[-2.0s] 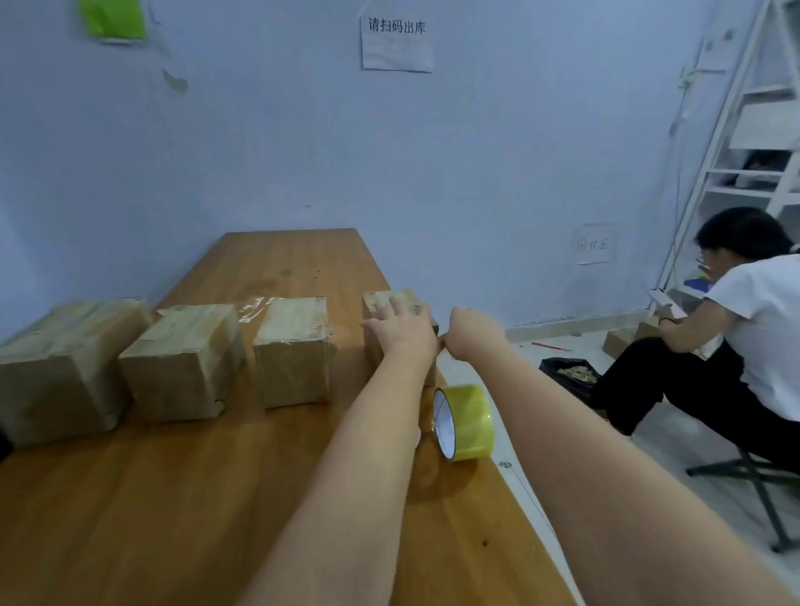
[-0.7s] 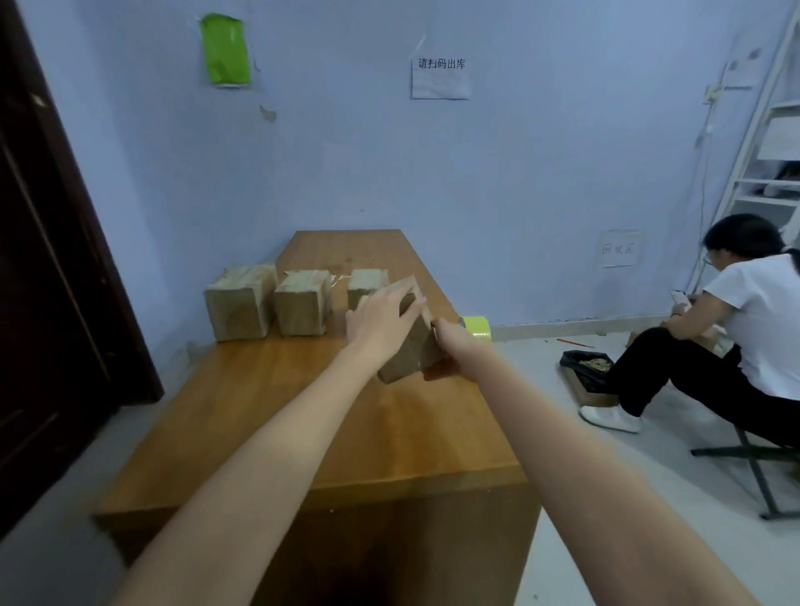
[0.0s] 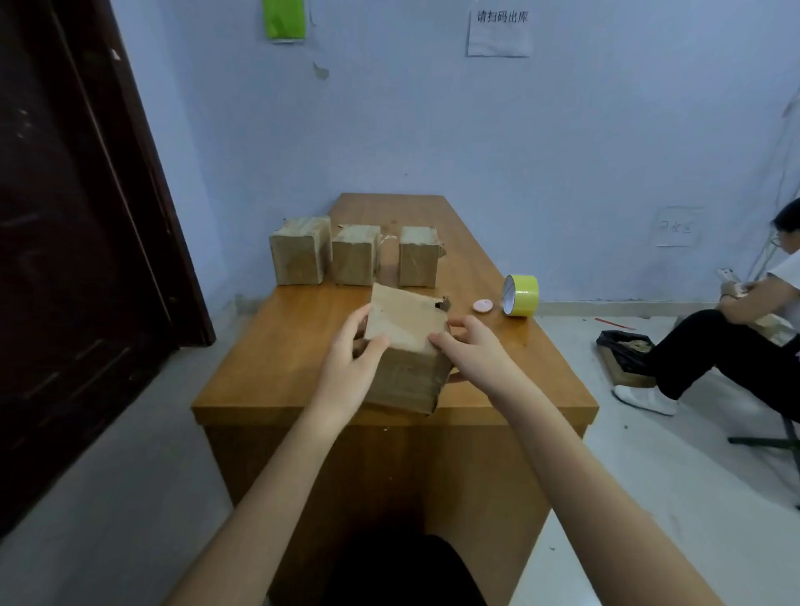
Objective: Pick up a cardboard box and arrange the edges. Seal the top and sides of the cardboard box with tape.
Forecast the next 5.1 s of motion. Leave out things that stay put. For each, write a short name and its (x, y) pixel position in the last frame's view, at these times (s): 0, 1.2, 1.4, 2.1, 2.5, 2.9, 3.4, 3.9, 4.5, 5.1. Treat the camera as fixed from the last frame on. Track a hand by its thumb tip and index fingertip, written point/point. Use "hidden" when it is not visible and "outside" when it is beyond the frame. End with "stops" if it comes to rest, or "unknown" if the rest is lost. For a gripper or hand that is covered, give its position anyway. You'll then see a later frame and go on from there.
brown cardboard box with torn corner: (405, 350) (387, 374) stops
yellow-green roll of packing tape: (520, 296) (520, 296) (520, 296) (520, 296) (520, 296) (520, 296) (520, 296) (519, 295) (519, 294) (525, 257)
left hand: (386, 328)/(377, 300) (415, 343)/(413, 307) (416, 343)/(414, 308) (405, 340)/(410, 316) (409, 333)/(418, 318) (414, 335)/(423, 310) (408, 337)/(417, 314) (410, 335)/(426, 319) stops
right hand: (430, 329)/(439, 318) (424, 348)/(426, 331) (426, 344)/(425, 317) (444, 355)/(414, 325) (452, 349)/(417, 327) (448, 340)/(419, 320) (443, 348)/(414, 326) (510, 304)/(539, 288) (516, 305)/(529, 308) (525, 266)/(529, 263)

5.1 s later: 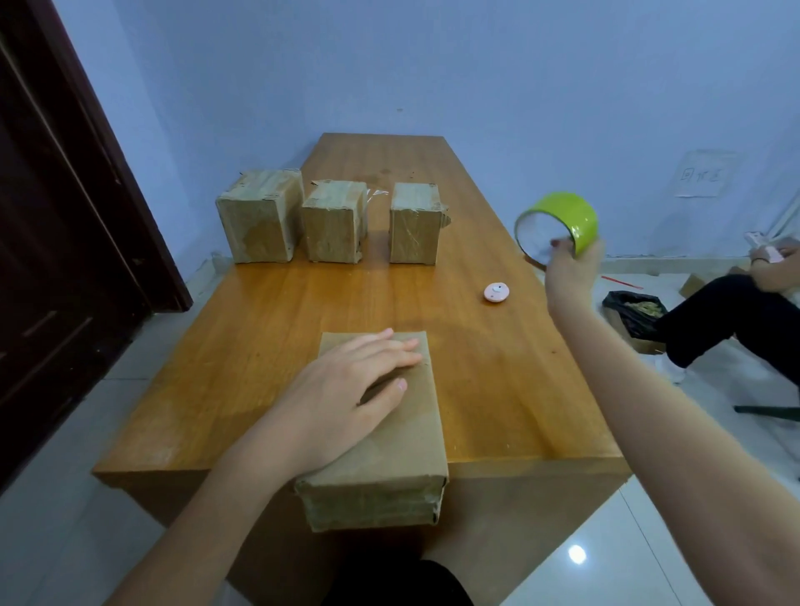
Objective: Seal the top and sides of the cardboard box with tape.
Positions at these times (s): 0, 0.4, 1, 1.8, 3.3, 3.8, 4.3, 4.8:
yellow-green roll of packing tape: (556, 230) (498, 266) (471, 281) (478, 285) (484, 354) (479, 356) (474, 358) (470, 368)
left hand: (410, 379)/(434, 347) (406, 359)/(426, 332) (402, 285)/(414, 317) (377, 270)/(370, 303) (344, 316)/(326, 333) (341, 317)/(327, 341) (337, 328)/(317, 343) (427, 358)/(405, 298)
right hand: (559, 245)/(564, 241) (471, 292)/(490, 284) (445, 298)/(466, 298) (501, 286)/(489, 280) (461, 326)/(478, 323) (448, 327)/(477, 333) (414, 330)/(467, 332) (416, 336)/(469, 344)

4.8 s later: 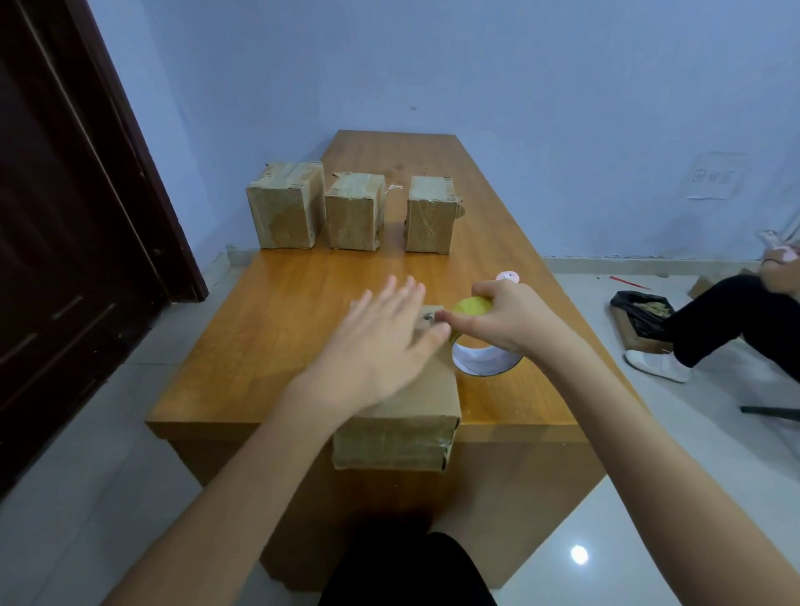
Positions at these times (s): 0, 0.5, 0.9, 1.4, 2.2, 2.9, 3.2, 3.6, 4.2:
brown cardboard box with torn corner: (398, 390) (387, 387) (388, 389) (383, 390) (368, 388) (363, 381) (366, 377) (393, 370) (371, 379)
yellow-green roll of packing tape: (485, 337) (478, 349) (475, 349) (469, 347) (468, 358) (460, 338) (453, 317) (455, 270) (396, 268)
left hand: (449, 323)/(427, 273) (447, 348)/(435, 295) (456, 355)/(445, 296) (411, 357)/(373, 299) (442, 353)/(426, 290) (421, 341)/(384, 245) (415, 324)/(409, 274) (407, 285)/(401, 243) (374, 306)/(364, 265)
right hand: (436, 310)/(484, 318) (452, 320)/(477, 336) (448, 321)/(477, 335) (437, 322)/(465, 331) (457, 363)/(469, 352) (449, 338)/(442, 332) (428, 336)/(434, 327) (459, 292)/(463, 287) (395, 283)/(417, 275)

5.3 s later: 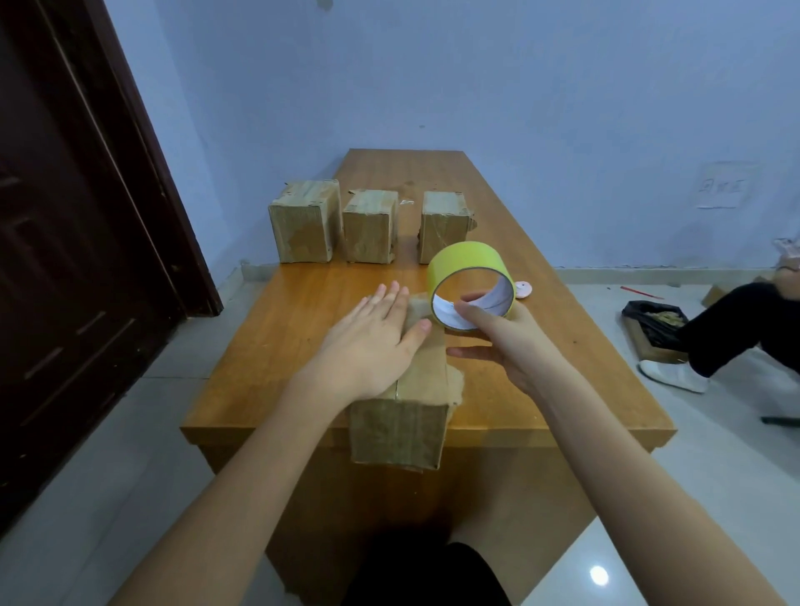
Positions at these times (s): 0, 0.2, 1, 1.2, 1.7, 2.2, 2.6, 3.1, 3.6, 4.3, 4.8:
yellow-green roll of packing tape: (471, 287) (472, 288) (485, 326) (485, 329) (480, 338) (470, 328) (483, 309) (433, 286) (437, 294) (457, 293) (472, 296)
left hand: (426, 317)/(408, 280) (425, 317)/(408, 281) (438, 329)/(422, 285) (441, 331)/(423, 286) (470, 344)/(426, 274) (435, 322)/(420, 260) (427, 308)/(439, 262) (406, 321)/(400, 286) (395, 330)/(373, 297) (417, 328)/(403, 295) (419, 330)/(404, 296)
right hand: (452, 303)/(458, 301) (457, 307)/(452, 310) (459, 343)/(452, 337) (459, 347)/(450, 340) (464, 359)/(451, 352) (443, 340)/(435, 338) (470, 331)/(470, 320) (450, 299)/(466, 298) (465, 297)/(453, 291) (479, 304)/(469, 301) (480, 311)/(480, 304)

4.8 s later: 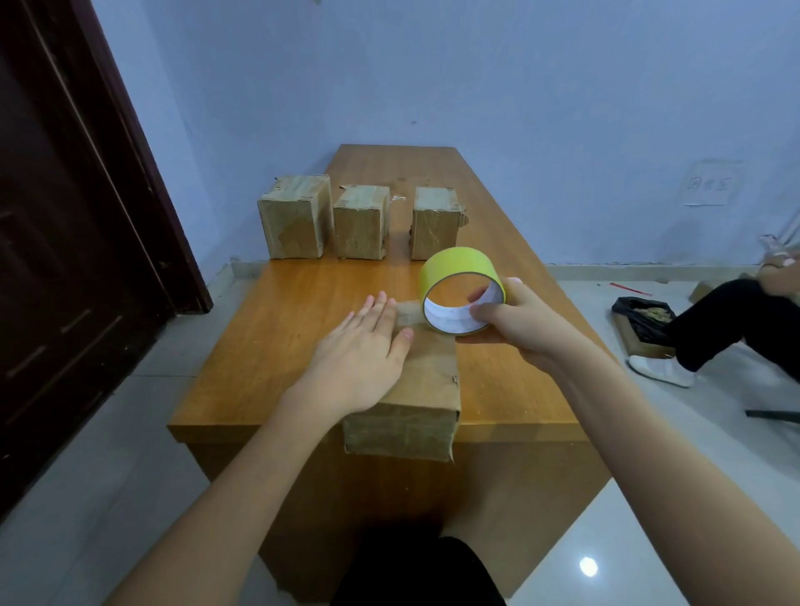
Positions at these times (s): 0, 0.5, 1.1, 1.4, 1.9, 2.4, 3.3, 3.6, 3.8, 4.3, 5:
yellow-green roll of packing tape: (462, 291) (474, 293) (493, 337) (491, 339) (485, 323) (484, 305) (445, 272) (453, 273) (466, 274) (488, 304) (469, 300)
left hand: (410, 326)/(394, 291) (415, 326)/(397, 293) (425, 338)/(400, 295) (462, 333)/(421, 290) (450, 340)/(446, 283) (423, 326)/(433, 272) (415, 313)/(386, 279) (429, 318)/(402, 275) (430, 321)/(403, 276) (434, 327)/(404, 279) (441, 327)/(429, 269)
right hand: (470, 306)/(470, 299) (460, 313)/(462, 311) (474, 350)/(465, 357) (473, 352)/(467, 360) (476, 334)/(472, 334) (480, 330)/(477, 317) (460, 285)/(459, 281) (468, 285)/(461, 283) (475, 288)/(473, 281) (478, 319)/(480, 311) (465, 318)/(464, 328)

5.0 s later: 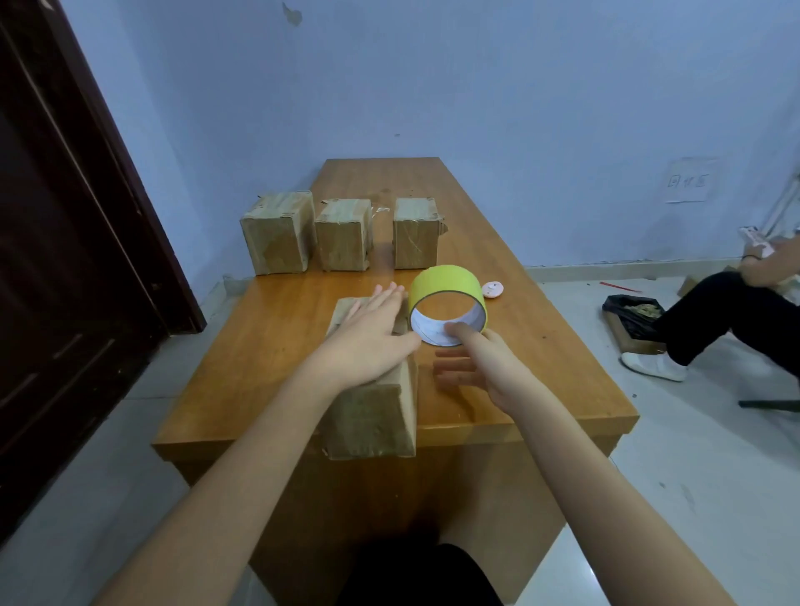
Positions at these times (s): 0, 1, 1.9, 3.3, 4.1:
brown cardboard box with torn corner: (371, 380) (401, 377) (382, 392) (400, 388) (412, 388)
yellow-green roll of packing tape: (446, 306) (431, 284) (403, 295) (462, 295) (510, 333)
left hand: (416, 334)/(404, 278) (389, 319)/(386, 268) (375, 340)/(361, 297) (392, 337)/(380, 291) (412, 338)/(403, 301)
right hand: (442, 324)/(444, 333) (450, 298)/(449, 299) (417, 307)/(417, 305) (468, 311)/(462, 303) (529, 325)/(525, 324)

